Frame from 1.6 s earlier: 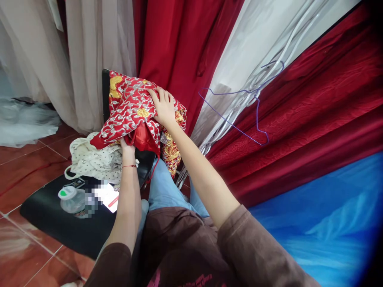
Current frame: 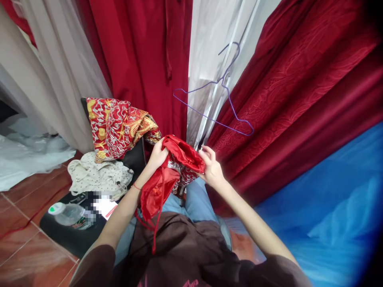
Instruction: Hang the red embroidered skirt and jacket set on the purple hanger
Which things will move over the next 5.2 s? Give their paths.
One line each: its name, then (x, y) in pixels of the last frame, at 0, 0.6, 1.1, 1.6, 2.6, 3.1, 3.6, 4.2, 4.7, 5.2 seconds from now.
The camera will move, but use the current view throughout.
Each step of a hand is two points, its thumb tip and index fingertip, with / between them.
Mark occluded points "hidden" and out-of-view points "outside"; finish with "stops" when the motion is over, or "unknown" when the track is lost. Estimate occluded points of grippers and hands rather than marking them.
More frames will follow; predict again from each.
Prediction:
red embroidered skirt: (174, 169) (182, 170) (210, 166) (212, 172) (209, 164) (206, 160) (202, 156) (199, 153) (195, 152) (197, 148)
purple wire hanger: (218, 97) (218, 97) (218, 97) (218, 97) (211, 98) (205, 97) (207, 95) (213, 89) (208, 85) (209, 86)
left hand: (173, 144)/(173, 142) (183, 157)/(179, 150) (181, 137)/(184, 136) (193, 131)/(197, 131) (200, 132)/(203, 135) (197, 131)/(198, 131) unknown
right hand: (194, 166)/(196, 149) (212, 152)/(220, 160) (250, 137)/(256, 141) (252, 155)/(248, 157) (249, 119)/(242, 119) (223, 113)/(220, 105) (223, 113)/(225, 103) (228, 115)/(230, 108) (222, 114)/(228, 113) (231, 113)/(235, 113)

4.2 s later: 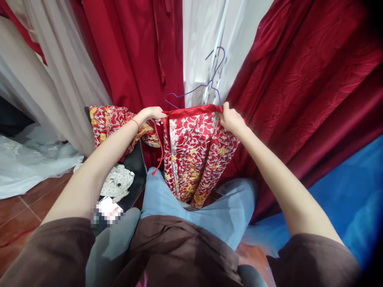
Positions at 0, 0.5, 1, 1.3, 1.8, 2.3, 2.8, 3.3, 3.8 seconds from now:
red embroidered skirt: (194, 153) (190, 152) (192, 148) (195, 152) (204, 149) (193, 150) (195, 153) (196, 153) (196, 150)
purple wire hanger: (203, 91) (197, 88) (199, 89) (205, 89) (216, 86) (206, 89) (205, 92) (208, 92) (211, 88)
left hand: (167, 120)/(162, 121) (160, 105)/(154, 105) (155, 95)/(150, 94) (165, 102)/(164, 99) (199, 99)/(197, 104) (171, 101)/(173, 96) (172, 112)/(170, 116) stops
right hand: (220, 115)/(223, 108) (214, 114)/(221, 113) (222, 112)/(227, 113) (224, 113)/(230, 113) (231, 107)/(239, 107) (221, 109)/(225, 112) (226, 110)/(228, 112) (226, 110)/(228, 112) (239, 104)/(234, 106)

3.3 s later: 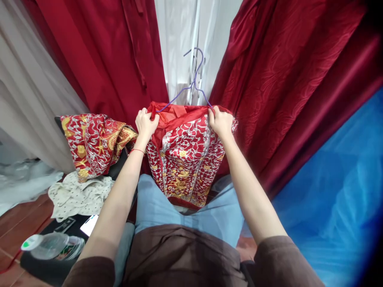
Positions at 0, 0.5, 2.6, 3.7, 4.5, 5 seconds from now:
red embroidered skirt: (186, 155) (185, 152) (190, 157) (184, 158) (185, 147) (180, 142)
purple wire hanger: (190, 92) (193, 89) (191, 92) (198, 93) stops
left hand: (155, 114)/(154, 119) (157, 114)/(155, 118) (157, 106)/(159, 117) (155, 125)/(153, 119) (163, 150)/(161, 148) (164, 151)/(162, 149)
right hand: (210, 109)/(212, 111) (222, 103)/(217, 105) (182, 120)/(185, 108) (157, 79)/(164, 81) (176, 157)/(179, 160) (175, 110)/(180, 120)

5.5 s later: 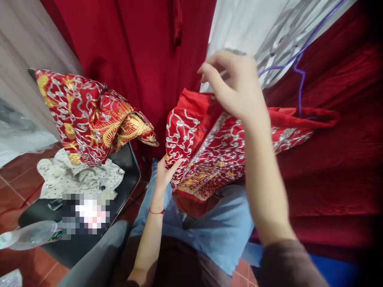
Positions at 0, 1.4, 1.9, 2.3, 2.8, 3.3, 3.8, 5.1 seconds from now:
red embroidered skirt: (218, 151) (232, 137) (233, 136) (233, 135) (239, 134) (240, 133) (226, 137) (229, 138)
left hand: (182, 160)/(178, 155) (187, 165)/(184, 165) (186, 165)/(186, 164) (189, 168)/(188, 172) (195, 170)/(192, 176) (194, 168)/(191, 175) (182, 100)/(175, 93) (184, 92)/(182, 90)

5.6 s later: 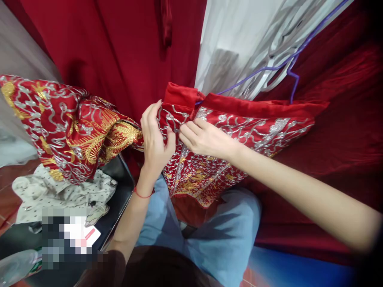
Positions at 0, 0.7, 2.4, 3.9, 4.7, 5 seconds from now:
red embroidered skirt: (224, 151) (230, 145) (226, 150) (224, 148) (228, 143) (230, 146)
left hand: (175, 127)/(167, 108) (185, 144)/(185, 144) (175, 167)/(184, 169) (181, 174)/(185, 181) (186, 174)/(180, 175) (183, 171)/(178, 168)
right hand: (183, 134)/(181, 141) (189, 144)/(188, 143) (187, 198)/(181, 203) (184, 184)/(180, 182) (186, 175)/(189, 167) (184, 170)/(183, 167)

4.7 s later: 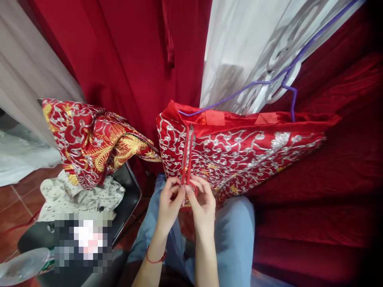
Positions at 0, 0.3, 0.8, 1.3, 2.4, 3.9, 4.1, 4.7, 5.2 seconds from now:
red embroidered skirt: (230, 155) (232, 158) (232, 157) (234, 160) (231, 163) (219, 167) (219, 167) (227, 161) (219, 150)
left hand: (186, 185)/(181, 186) (184, 182)/(180, 178) (186, 185)/(187, 188) (198, 192)/(200, 194) unknown
right hand: (186, 187)/(190, 179) (184, 181)/(184, 178) (196, 186)/(194, 191) (208, 199)/(214, 191) (299, 173)/(306, 175) (202, 120)/(198, 121) (202, 117)/(199, 112) (204, 120)/(202, 125) (224, 123)/(225, 135)

